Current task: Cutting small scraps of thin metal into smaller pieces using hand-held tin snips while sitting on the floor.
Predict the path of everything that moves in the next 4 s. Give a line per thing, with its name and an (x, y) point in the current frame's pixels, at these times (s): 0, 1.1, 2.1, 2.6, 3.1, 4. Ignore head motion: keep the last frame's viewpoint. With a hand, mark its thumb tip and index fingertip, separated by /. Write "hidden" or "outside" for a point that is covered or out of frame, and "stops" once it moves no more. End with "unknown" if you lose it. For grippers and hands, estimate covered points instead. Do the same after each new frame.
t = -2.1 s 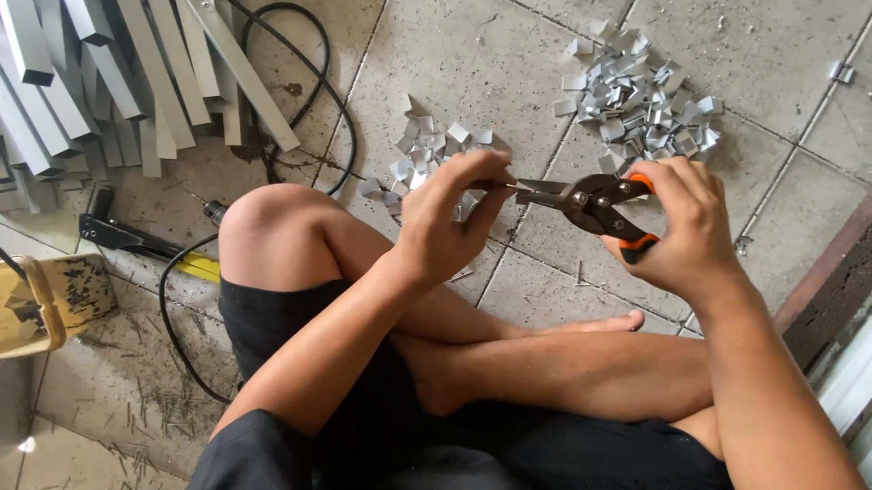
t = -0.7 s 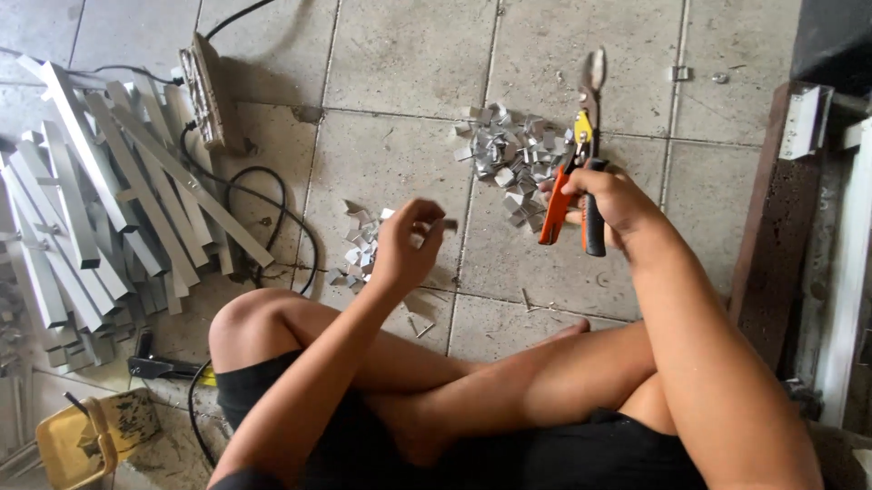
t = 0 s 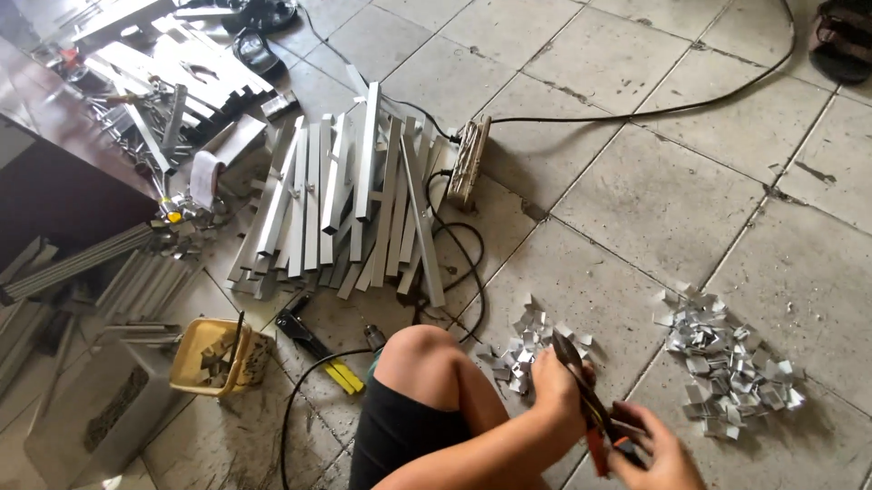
tin snips with orange and black handles: (594, 404) (657, 380) (643, 389) (643, 388) (643, 388) (863, 365)
small silver metal scrap: hidden (587, 338) (568, 338) (566, 342) (564, 339) hidden
left hand: (554, 352)/(566, 351) (584, 347)/(583, 330) (565, 338)/(567, 335) (565, 340)/(564, 341) (562, 335)/(560, 335) (579, 363)/(592, 342)
right hand: (608, 459)/(620, 410) (692, 426)/(705, 368) (686, 426)/(696, 371) (688, 401)/(706, 385) (691, 428)/(694, 367) (808, 393)/(866, 389)

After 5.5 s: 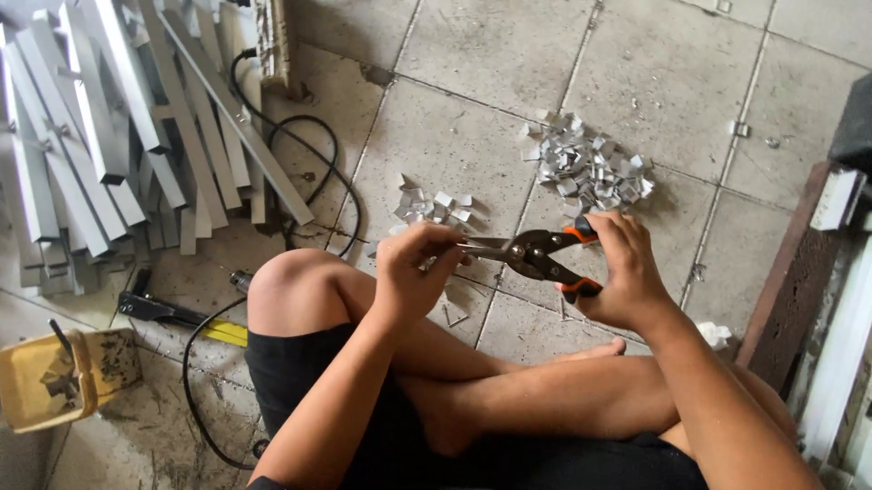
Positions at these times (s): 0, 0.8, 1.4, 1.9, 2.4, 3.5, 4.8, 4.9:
tin snips with orange and black handles: (534, 253) (527, 260) (524, 246) (715, 180) (603, 197) (533, 267) (672, 184) (674, 181)
left hand: (460, 249)/(464, 239) (458, 249)/(459, 243) (450, 247)/(455, 236) (481, 221)/(477, 203) (501, 195)/(503, 190) (458, 261)/(448, 246) (470, 261)/(467, 241) (511, 264)/(506, 247)
right hand: (575, 290)/(576, 224) (573, 290)/(575, 241) (572, 274)/(583, 226) (682, 224)/(751, 193) (626, 257)/(669, 199) (567, 279)/(581, 248) (664, 244)/(721, 212) (661, 241)/(720, 207)

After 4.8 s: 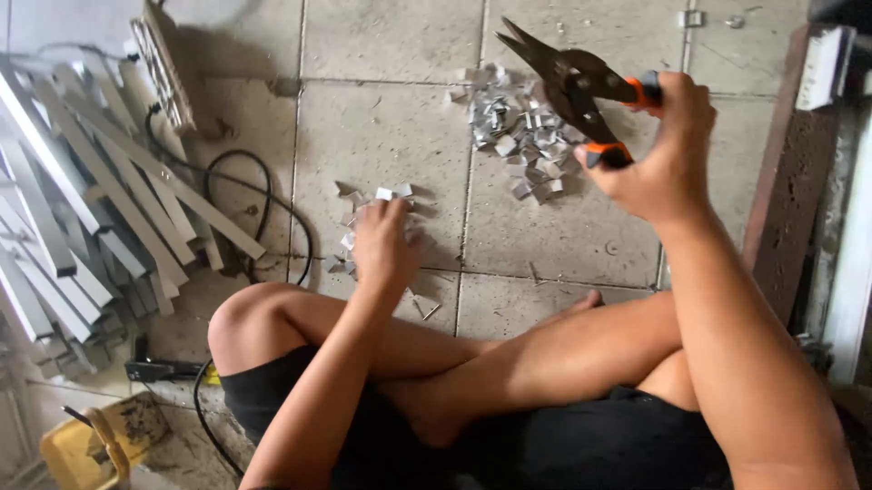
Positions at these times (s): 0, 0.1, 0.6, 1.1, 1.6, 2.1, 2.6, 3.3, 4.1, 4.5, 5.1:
tin snips with orange and black handles: (576, 86) (578, 82) (507, 131) (474, 218) (483, 214) (486, 230) (481, 243) (530, 129) (501, 128) (463, 234) (457, 265)
small silver metal scrap: hidden hidden (493, 204) (394, 239) (380, 231) (370, 246) (366, 259) hidden hidden hidden hidden
small silver metal scrap: hidden hidden hidden hidden hidden hidden hidden hidden hidden (366, 269) (352, 312)
left hand: (426, 231)/(415, 213) (471, 221)/(460, 206) (486, 209)/(485, 203) (391, 234)/(376, 224) (374, 229)/(354, 241) (365, 242)/(350, 279) (356, 254)/(333, 303) (392, 245)/(384, 222) (502, 197)/(495, 194) (374, 282)/(362, 274) (354, 318)/(331, 320)
right hand: (595, 153)/(634, 98) (592, 151)/(632, 93) (561, 185)/(584, 110) (541, 242)/(515, 164) (542, 229)/(514, 166) (540, 259)/(514, 182) (517, 272)/(519, 182) (564, 168)/(595, 109) (555, 177)/(573, 94) (528, 259)/(502, 170) (503, 290)/(470, 205)

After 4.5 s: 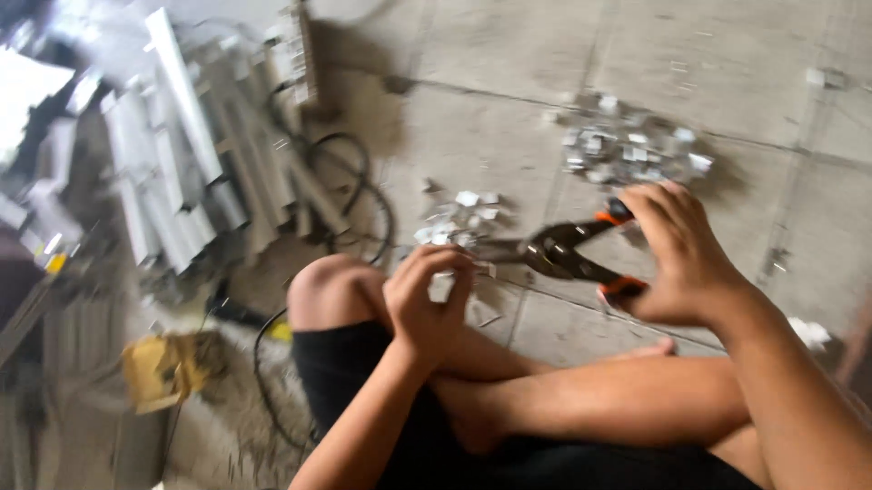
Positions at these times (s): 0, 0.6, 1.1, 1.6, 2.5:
tin snips with orange and black handles: (556, 250) (544, 278) (539, 278) (543, 283) (568, 259)
small silver metal scrap: (471, 259) (450, 293) (443, 299) (445, 297) (463, 275)
left hand: (473, 273)/(469, 262) (447, 300)/(432, 296) (442, 303)/(420, 306) (443, 308)/(416, 323) (461, 266)/(439, 298)
right hand: (616, 290)/(615, 198) (584, 313)/(574, 224) (581, 306)/(570, 218) (586, 325)/(568, 227) (612, 279)/(614, 221)

